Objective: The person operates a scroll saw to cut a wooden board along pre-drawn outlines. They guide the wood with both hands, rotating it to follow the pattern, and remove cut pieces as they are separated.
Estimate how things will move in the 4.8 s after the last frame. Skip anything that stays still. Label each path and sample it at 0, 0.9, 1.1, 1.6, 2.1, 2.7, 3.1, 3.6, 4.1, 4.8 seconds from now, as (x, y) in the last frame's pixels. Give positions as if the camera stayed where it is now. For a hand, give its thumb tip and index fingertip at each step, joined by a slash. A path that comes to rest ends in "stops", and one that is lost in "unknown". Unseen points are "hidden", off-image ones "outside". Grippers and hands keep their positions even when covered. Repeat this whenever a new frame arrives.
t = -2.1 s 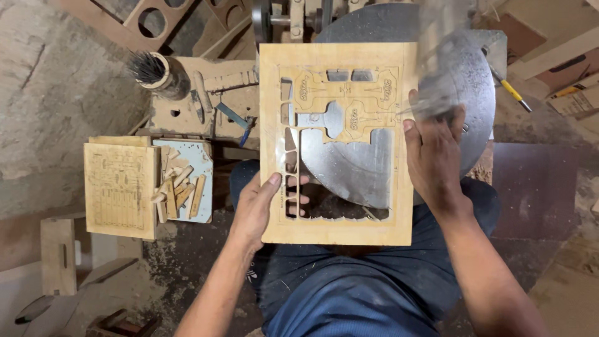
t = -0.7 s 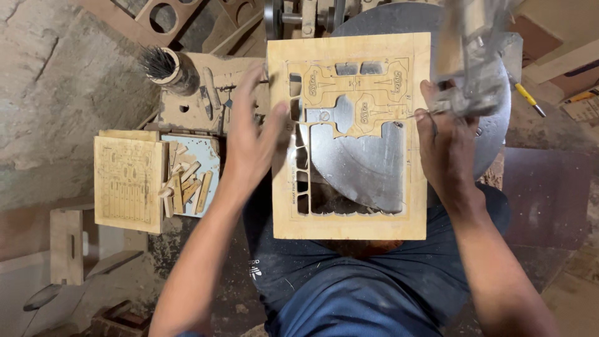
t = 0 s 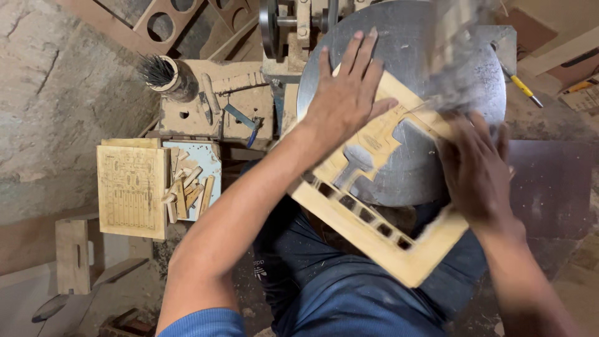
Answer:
patterned wooden board with cutouts: (386, 170) (414, 161) (413, 163) (411, 162) (412, 159) (413, 152) (415, 147) (406, 148) (395, 146) (381, 138)
left hand: (398, 100)/(378, 56) (381, 115)/(376, 81) (381, 112)/(377, 78) (380, 111)/(377, 76) (382, 108)/(378, 73) (382, 100)/(379, 65) (382, 94)/(378, 60) (388, 88)/(393, 53) (402, 83)/(398, 44) (430, 83)/(433, 63)
right hand: (443, 139)/(451, 122) (498, 111)/(479, 90) (500, 110)/(482, 94) (497, 112)/(483, 92) (501, 111)/(483, 88) (501, 101)/(485, 79) (504, 92)/(488, 73) (502, 113)/(499, 95) (499, 138)/(498, 126) (464, 191)/(472, 170)

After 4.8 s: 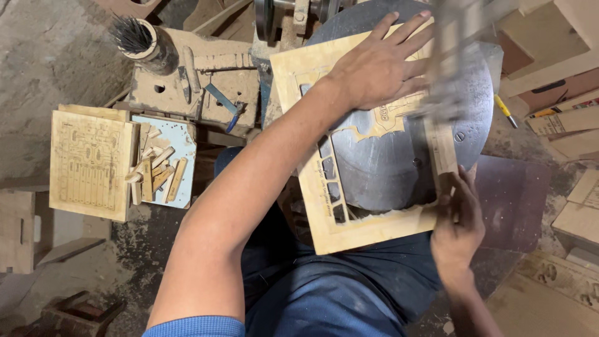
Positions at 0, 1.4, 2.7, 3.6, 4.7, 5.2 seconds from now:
patterned wooden board with cutouts: (373, 137) (384, 137) (411, 135) (418, 129) (439, 116) (440, 115)
left hand: (428, 86)/(431, 67) (429, 95)/(429, 35) (410, 84)/(413, 45) (409, 104)/(406, 54) (407, 102)/(400, 49) (414, 103)/(417, 47)
right hand: (447, 196)/(456, 177) (467, 175)/(476, 164) (465, 201)/(480, 180) (411, 200)/(425, 181) (449, 190)/(489, 145) (438, 194)/(484, 157)

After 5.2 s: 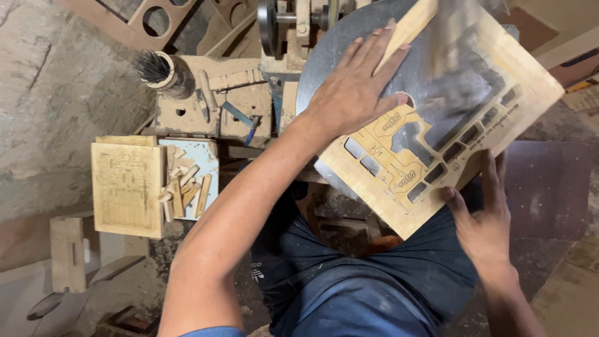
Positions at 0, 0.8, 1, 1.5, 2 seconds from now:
patterned wooden board with cutouts: (438, 109) (443, 101) (434, 99) (412, 92) (413, 86)
left hand: (409, 100)/(406, 43) (405, 98)/(382, 44) (403, 102)/(371, 50) (389, 109)/(391, 74) (391, 105)/(390, 74)
right hand: (444, 190)/(490, 147) (432, 204)/(464, 174) (452, 190)/(476, 162) (480, 159)/(485, 132) (477, 159)/(483, 133)

